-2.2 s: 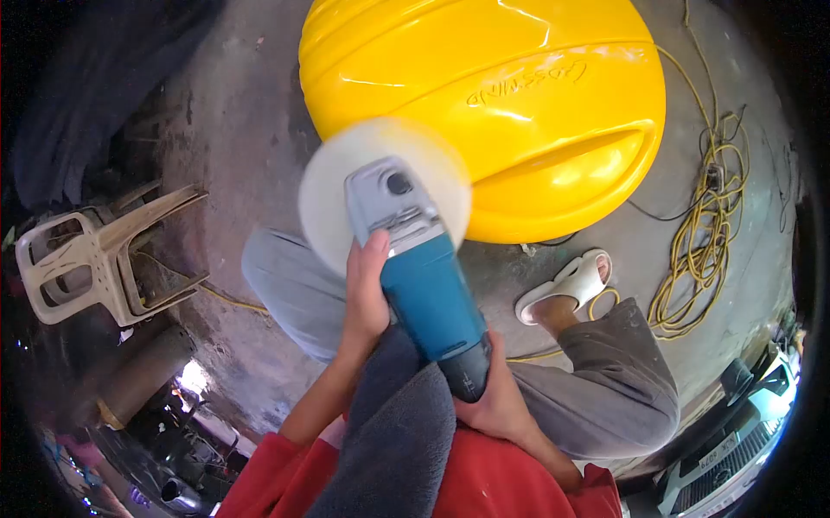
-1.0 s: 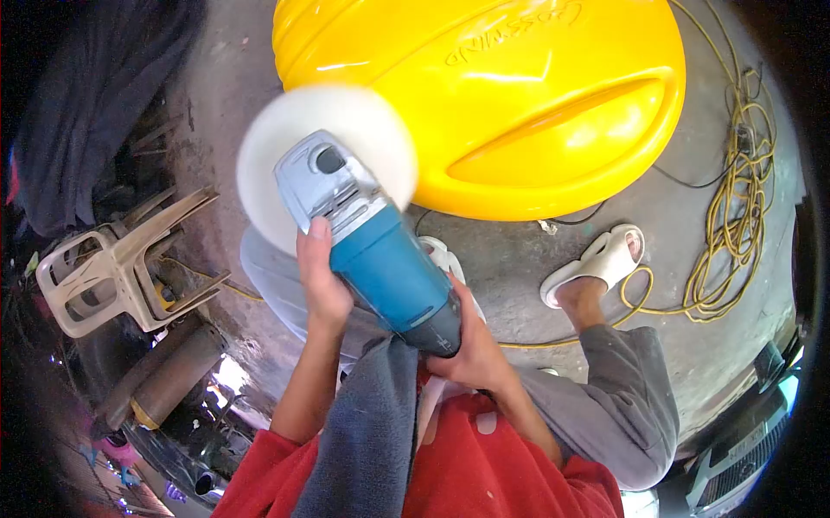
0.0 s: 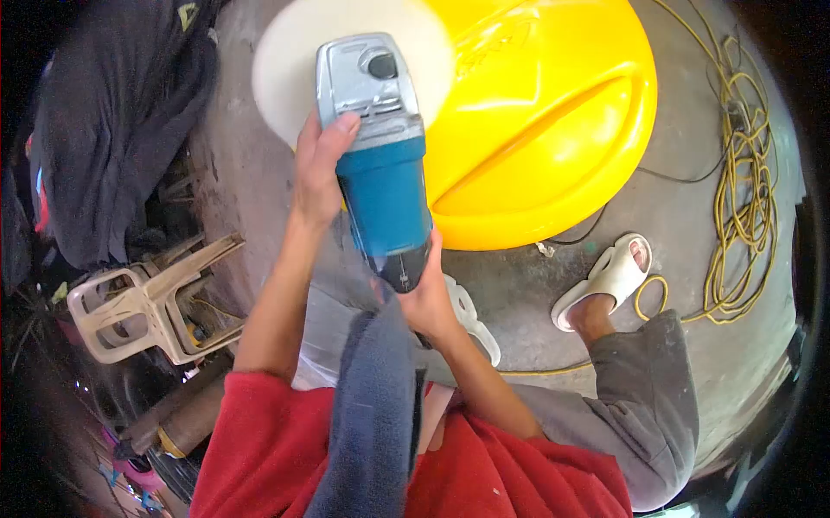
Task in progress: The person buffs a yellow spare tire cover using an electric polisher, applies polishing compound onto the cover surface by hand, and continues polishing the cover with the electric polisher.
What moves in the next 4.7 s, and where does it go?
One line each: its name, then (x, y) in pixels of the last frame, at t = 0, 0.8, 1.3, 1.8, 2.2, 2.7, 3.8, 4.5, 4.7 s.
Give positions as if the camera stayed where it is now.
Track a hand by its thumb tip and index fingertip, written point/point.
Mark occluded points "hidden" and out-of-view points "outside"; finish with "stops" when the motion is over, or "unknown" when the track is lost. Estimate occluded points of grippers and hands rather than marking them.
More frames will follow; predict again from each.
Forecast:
teal electric polisher with white pad: (379, 155) (356, 124) (386, 79) (412, 59) (443, 34) (457, 32) (351, 134) (397, 75) (386, 79)
left hand: (340, 117)/(356, 101) (315, 77)/(342, 67) (358, 22)/(384, 28) outside/(402, 6) outside outside (331, 94)/(340, 72) (393, 15)/(406, 14) (381, 21)/(394, 18)
right hand: (380, 283)/(427, 215) (354, 256)/(410, 190) (361, 219)/(428, 157) (371, 201)/(439, 144) (389, 170)/(461, 123) (387, 169)/(459, 125) (334, 256)/(395, 196) (334, 204)/(401, 155) (332, 206)/(403, 156)

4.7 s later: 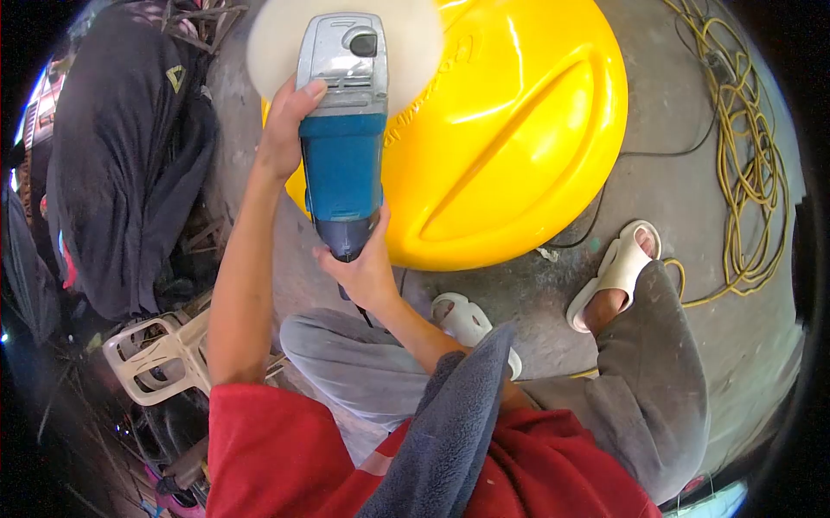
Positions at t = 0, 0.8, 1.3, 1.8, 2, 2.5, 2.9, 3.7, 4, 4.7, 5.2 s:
teal electric polisher with white pad: (342, 129) (307, 228) (303, 236) (333, 144) (354, 109) (367, 82) (338, 132) (392, 77) (405, 58) (330, 167) (351, 136)
left hand: (315, 84)/(336, 71) (279, 217)/(290, 183) (272, 226)/(281, 194) (304, 100)/(323, 85) (330, 52)/(348, 50) (349, 20)/(365, 26) (314, 78)/(333, 70) (385, 0)/(393, 12) outside (303, 128)/(315, 105) (325, 85)/(339, 72)
right hand: (322, 250)/(380, 193) (319, 317)/(354, 265) (319, 323)/(354, 270) (317, 262)/(372, 207) (324, 240)/(383, 187) (331, 216)/(395, 162) (323, 257)/(381, 197) (337, 214)/(402, 163) (348, 195)/(415, 144) (327, 280)/(377, 221) (327, 259)/(383, 205)

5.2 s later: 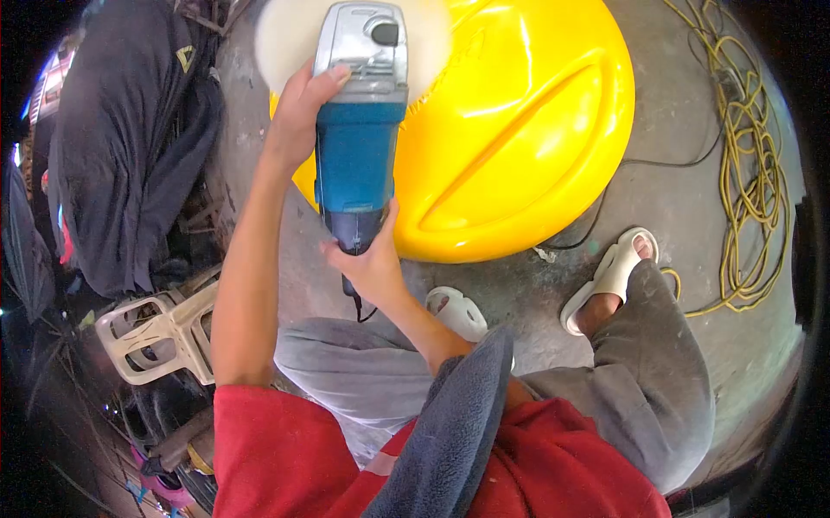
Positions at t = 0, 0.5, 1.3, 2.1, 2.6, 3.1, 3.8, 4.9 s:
teal electric polisher with white pad: (359, 122) (335, 141) (322, 222) (357, 293) (393, 246) (361, 293) (415, 231) (452, 169)
left hand: (337, 69)/(352, 58) (309, 102)/(323, 82) (290, 209)/(299, 177) (318, 293)/(337, 270) (369, 241)/(365, 200) (335, 290)/(334, 260) (409, 223)/(396, 178) (454, 135)/(435, 113)
right hand: (326, 243)/(386, 193) (323, 259)/(377, 203) (327, 312)/(366, 258) (422, 355)/(438, 303) (419, 337)/(447, 280) (415, 358)/(428, 305) (414, 329)/(454, 274) (438, 313)/(485, 247)

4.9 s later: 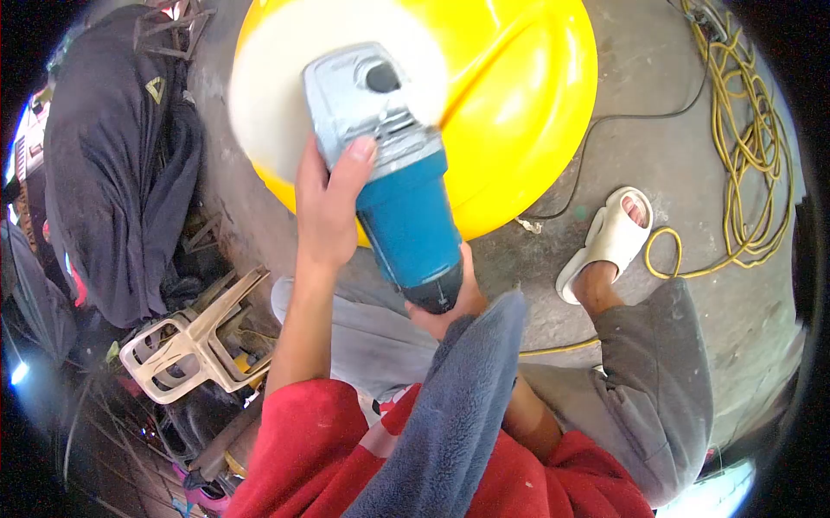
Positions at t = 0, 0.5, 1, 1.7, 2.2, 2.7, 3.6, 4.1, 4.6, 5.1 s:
teal electric polisher with white pad: (389, 166) (348, 236) (364, 158) (349, 194) (336, 270) (340, 269) (302, 287) (308, 280) (304, 267) (328, 210)
left hand: (363, 142)/(355, 117) (309, 232)/(314, 204) (322, 119)/(329, 112) (299, 170)/(310, 153) (294, 272)/(300, 246) (297, 273)/(303, 250) (276, 293)/(305, 265) (278, 282)/(310, 257) (264, 267)/(303, 239) (286, 230)/(341, 205)
right hand: (408, 304)/(449, 232) (402, 336)/(421, 267) (398, 301)/(436, 225) (398, 317)/(427, 241) (408, 345)/(414, 283) (415, 332)/(424, 279) (346, 386)/(354, 334) (364, 406)/(367, 350) (388, 425)/(376, 358) (380, 405)/(402, 293)

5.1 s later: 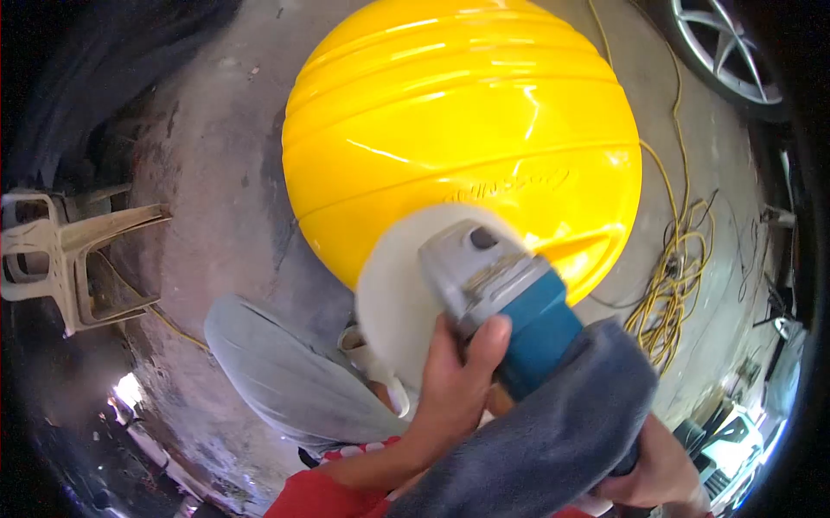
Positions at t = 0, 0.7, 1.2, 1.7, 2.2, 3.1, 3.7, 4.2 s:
teal electric polisher with white pad: (519, 317) (502, 313) (353, 340) (415, 319) (381, 300) (415, 308) (530, 262) (623, 222)
left hand: (492, 318)/(481, 296) (471, 315)/(463, 298) (332, 344)/(330, 311) (413, 335)/(398, 295) (411, 330)/(394, 269) (445, 342)/(437, 273) (574, 258)/(550, 211) (664, 194)/(629, 173)
right hand: (559, 469)/(560, 403) (566, 465)/(585, 365) (429, 473)/(450, 395) (412, 459)/(440, 404) (358, 373)/(389, 331) (351, 387)/(410, 347) (435, 362)/(487, 318) (542, 314)/(590, 283)

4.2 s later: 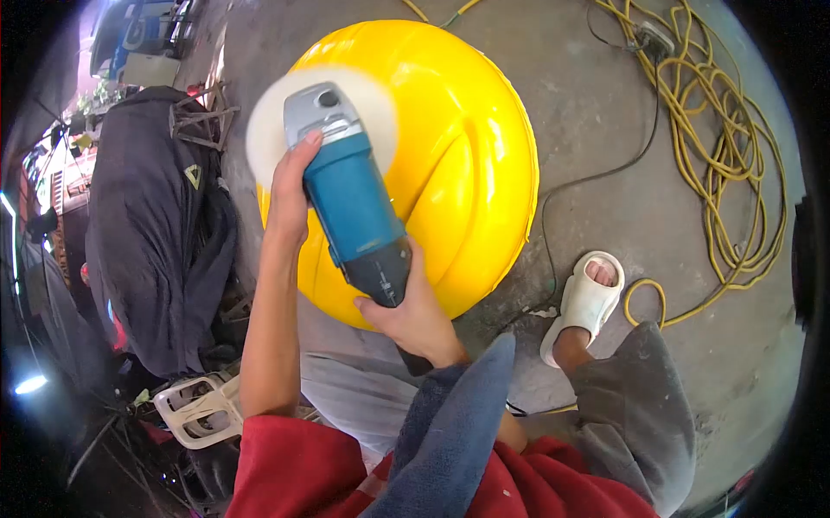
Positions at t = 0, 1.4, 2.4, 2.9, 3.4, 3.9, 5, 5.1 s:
teal electric polisher with white pad: (342, 174) (351, 155) (392, 156) (383, 148) (256, 178) (396, 140) (393, 110) (404, 101)
left hand: (312, 129)/(331, 131) (342, 119)/(343, 116) (392, 105)/(385, 101) (383, 88)/(375, 95) (214, 134)/(243, 131) (318, 131)/(372, 128) (334, 99)/(386, 128) (348, 86)/(399, 120)
right hand: (365, 289)/(406, 225) (351, 276)/(398, 224) (357, 270)/(410, 228) (341, 267)/(396, 222) (303, 297)/(336, 221) (556, 312)/(542, 125) (548, 157)/(511, 75) (568, 155)/(523, 74)

